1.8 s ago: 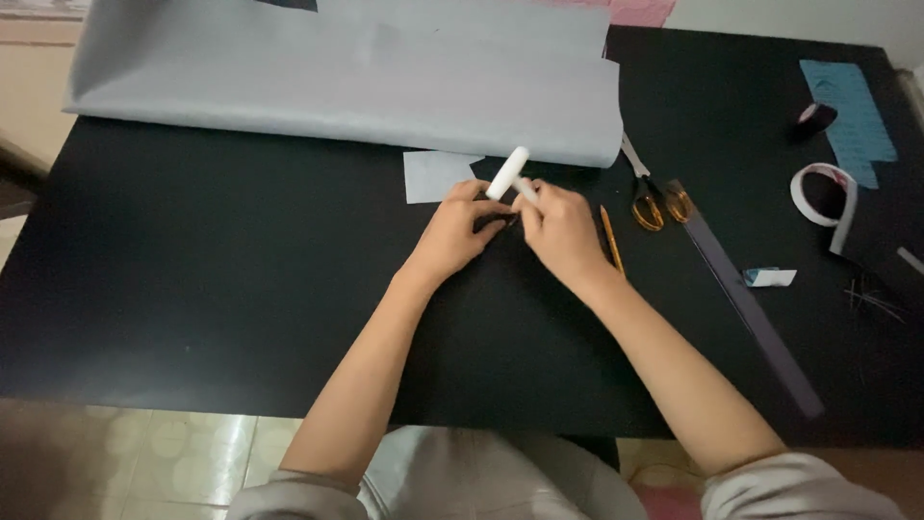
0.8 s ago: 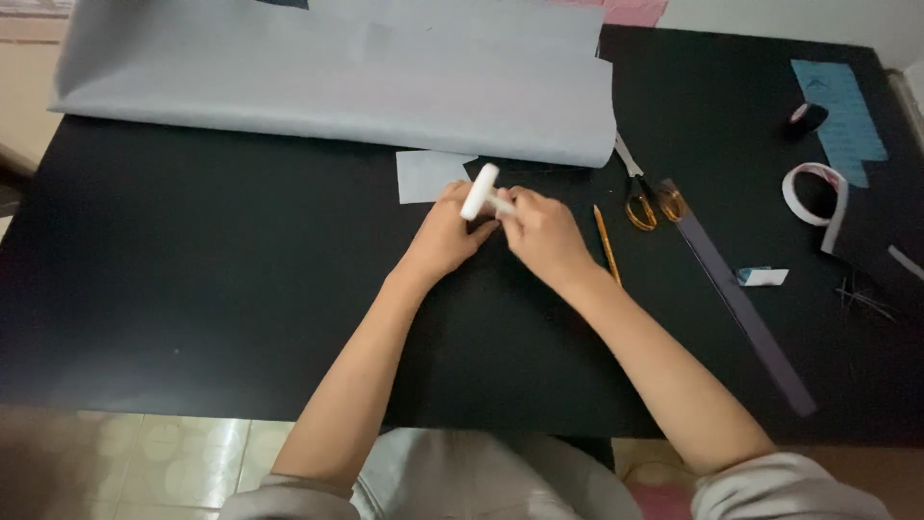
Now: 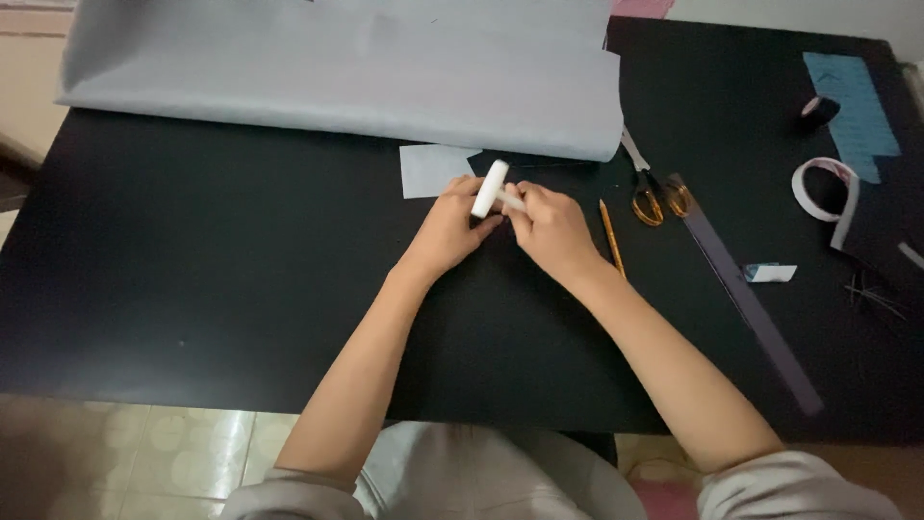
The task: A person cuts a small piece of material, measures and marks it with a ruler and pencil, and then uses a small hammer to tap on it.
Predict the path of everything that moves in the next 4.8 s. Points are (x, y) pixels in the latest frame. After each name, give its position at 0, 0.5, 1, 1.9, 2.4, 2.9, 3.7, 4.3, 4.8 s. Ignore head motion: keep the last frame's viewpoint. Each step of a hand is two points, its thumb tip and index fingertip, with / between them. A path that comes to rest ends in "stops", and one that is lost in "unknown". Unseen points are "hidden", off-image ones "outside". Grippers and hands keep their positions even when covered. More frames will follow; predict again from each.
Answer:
small white hammer: (501, 195) (528, 171) (524, 179) (537, 227) (486, 219) (490, 210) (484, 219) (499, 207) (504, 202)
thin dark metal punch: hidden (512, 212) (514, 213) (555, 217) (499, 193) (508, 189) (503, 193) (519, 192) (523, 192)
right hand: (507, 201)/(518, 200) (524, 186)/(524, 202) (520, 196)/(524, 213) (540, 224)/(531, 219) (512, 212)/(504, 205) (513, 207)/(521, 207) (509, 212)/(518, 212) (516, 211)/(537, 218) (517, 211)/(537, 218)

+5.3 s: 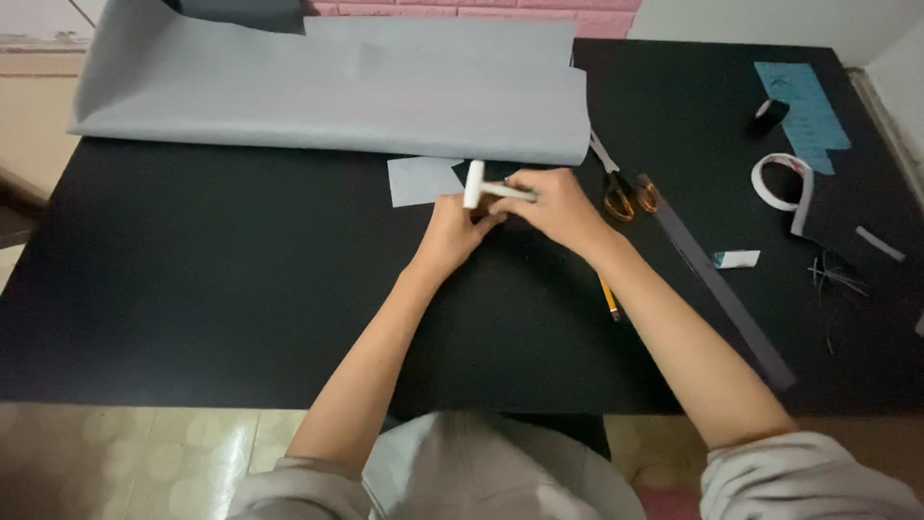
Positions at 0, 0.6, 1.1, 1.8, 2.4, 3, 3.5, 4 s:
small white hammer: (492, 188) (535, 131) (517, 143) (482, 167) (483, 169) (486, 163) (496, 138) (479, 162)
left hand: (506, 212)/(494, 214) (502, 214)/(503, 197) (501, 213)/(503, 200) (489, 217)/(493, 206) stops
right hand: (490, 205)/(505, 203) (539, 174)/(527, 152) (533, 175)/(522, 169) (502, 198)/(506, 212) (501, 203)/(504, 225) (495, 194)/(506, 226) (508, 186)/(505, 207) (478, 188)/(488, 196)

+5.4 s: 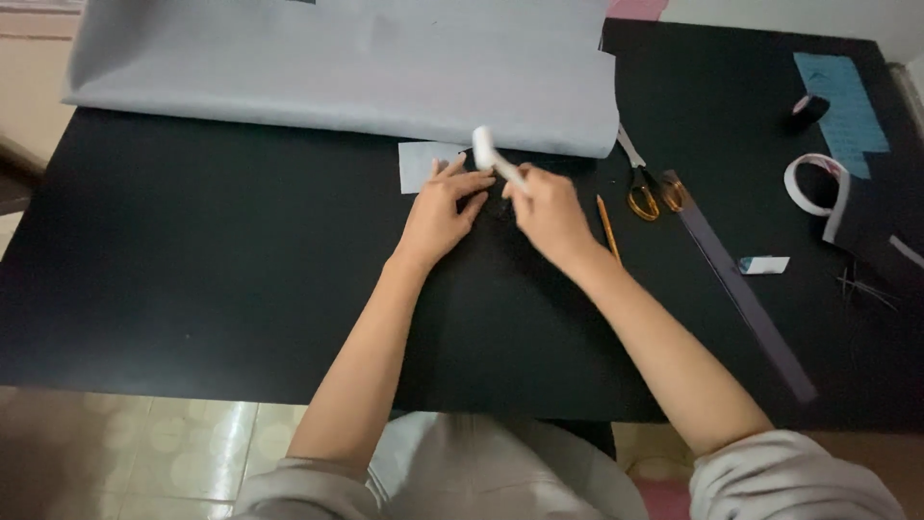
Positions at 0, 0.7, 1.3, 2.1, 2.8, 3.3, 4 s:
small white hammer: (498, 162) (501, 163) (534, 166) (466, 212) (528, 139) (497, 168) (496, 175)
thin dark metal punch: (505, 207) (505, 206) (512, 207) (485, 186) (508, 198) stops
small black piece of material: (494, 185) (494, 193) (497, 187) (492, 166) (494, 174) (492, 200) (492, 200)
left hand: (485, 196)/(498, 180) (497, 215)/(504, 188) (495, 213)/(507, 191) (495, 215)/(502, 201) (491, 219)/(504, 200) stops
right hand: (507, 184)/(513, 193) (507, 184)/(516, 191) (528, 193)/(525, 205) (495, 203)/(493, 199) (511, 165)/(510, 185) (504, 185)/(505, 190) (505, 189)/(509, 203)

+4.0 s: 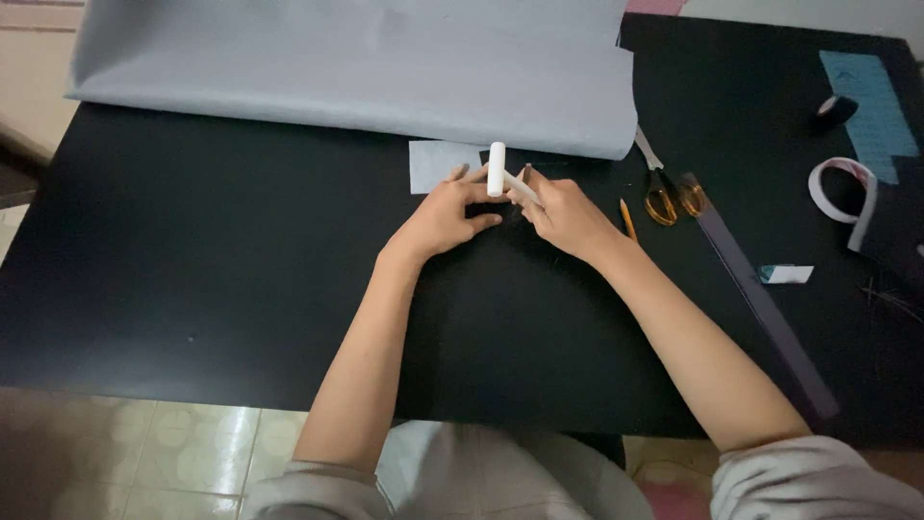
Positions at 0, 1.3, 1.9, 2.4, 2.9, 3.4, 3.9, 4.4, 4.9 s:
small white hammer: (508, 178) (501, 190) (527, 193) (544, 136) (577, 155) (563, 157) (538, 187) (553, 163) (581, 161)
small black piece of material: (504, 204) hidden hidden (513, 173) stops
left hand: (502, 224)/(515, 197) (518, 214)/(530, 186) (525, 215)/(527, 196) (530, 213)/(538, 193) stops
right hand: (518, 192)/(522, 207) (519, 208)/(529, 219) (537, 203)/(541, 198) (563, 176)/(570, 188) (599, 198)/(590, 219) (583, 204)/(582, 213) (558, 226)/(570, 240) (571, 212)/(573, 224) (589, 207)/(590, 216)

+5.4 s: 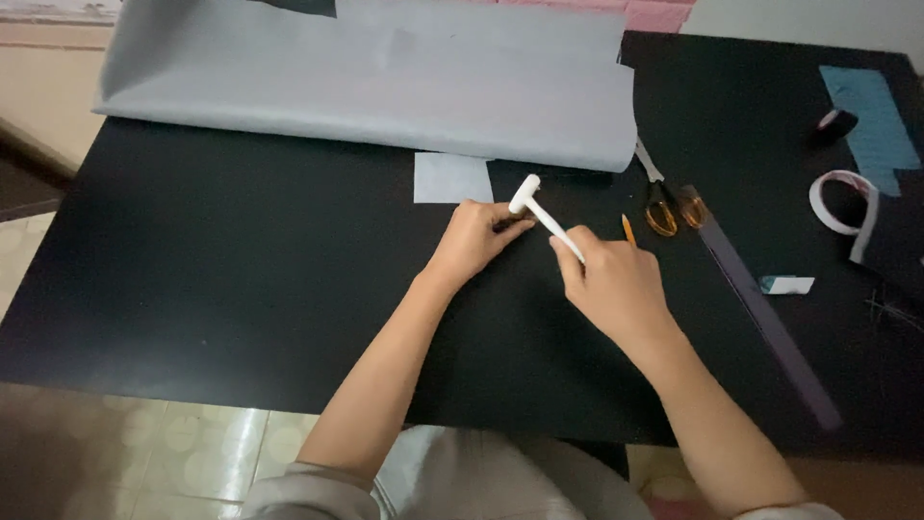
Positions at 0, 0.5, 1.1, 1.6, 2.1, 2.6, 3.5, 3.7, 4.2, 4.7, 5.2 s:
small white hammer: (540, 212) (561, 186) (498, 209) (509, 202) (523, 199) (493, 227) (520, 197) (516, 202) (542, 191) (555, 190) (510, 261)
thin dark metal punch: (524, 215) (529, 204) hidden hidden hidden hidden hidden hidden (527, 222) (527, 222) (532, 237)
small light grey rectangle of material: (452, 178) (452, 178) (452, 178) (421, 186) (411, 190) stops
small black piece of material: (507, 182) (507, 182) (511, 179) (483, 177) (483, 179) (489, 180) (501, 214) (500, 216) (509, 215) stops
left hand: (528, 226)/(530, 216) (533, 226)/(537, 208) (509, 219)/(526, 205) (496, 218)/(498, 213) (504, 227)/(510, 211) (506, 232)/(510, 211) (508, 230)/(512, 208) (507, 230)/(509, 212) (509, 229)/(515, 207) stops
right hand: (558, 247)/(569, 259) (546, 198)/(561, 196) (524, 218)/(516, 213) (525, 215)/(521, 210) (531, 208)/(528, 205) (515, 228)/(509, 223) (528, 209)/(527, 213) (529, 214)/(524, 216) (540, 204)/(535, 214) (541, 206)/(546, 214) (522, 237)/(521, 233)

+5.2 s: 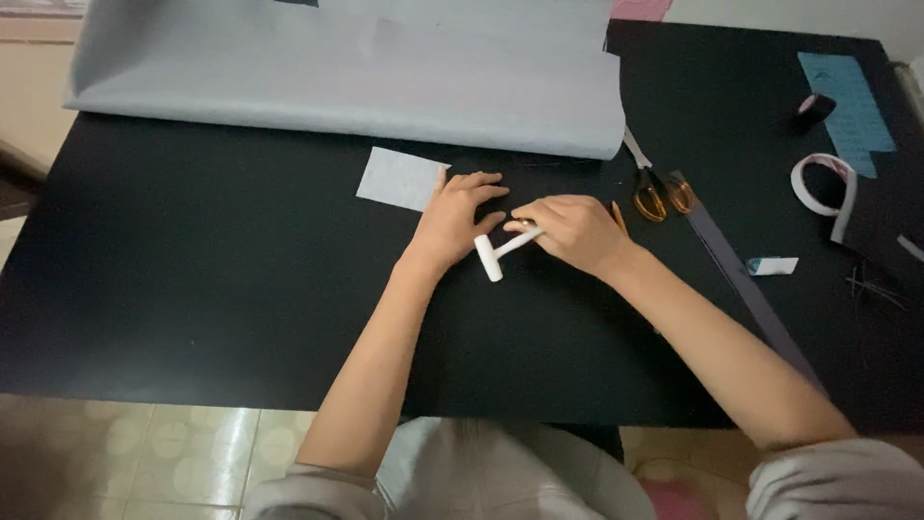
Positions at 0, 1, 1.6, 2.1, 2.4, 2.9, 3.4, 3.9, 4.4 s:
small white hammer: (504, 248) (490, 195) (486, 203) (490, 202) (503, 197) (508, 195) (577, 121) (543, 144) (524, 162)
thin dark metal punch: (525, 224) (510, 178) (507, 183) (511, 184) (521, 182) (529, 183) (523, 186) (528, 191) (526, 195)
small black piece of material: (502, 202) (507, 214) (505, 216) (506, 218) (508, 220) hidden hidden hidden hidden
left hand: (502, 217)/(507, 192) (499, 212)/(515, 192) (502, 214)/(515, 194) (498, 216)/(515, 195) (497, 217)/(515, 194) (528, 217)/(524, 190) (521, 217)/(515, 202) stops
right hand: (516, 225)/(514, 221) (511, 195)/(531, 203) (512, 198)/(512, 200) (517, 199)/(536, 206) (520, 196)/(533, 210) (513, 196)/(528, 205) (581, 169)/(573, 178) (561, 193)/(554, 169) (549, 205)/(536, 166)

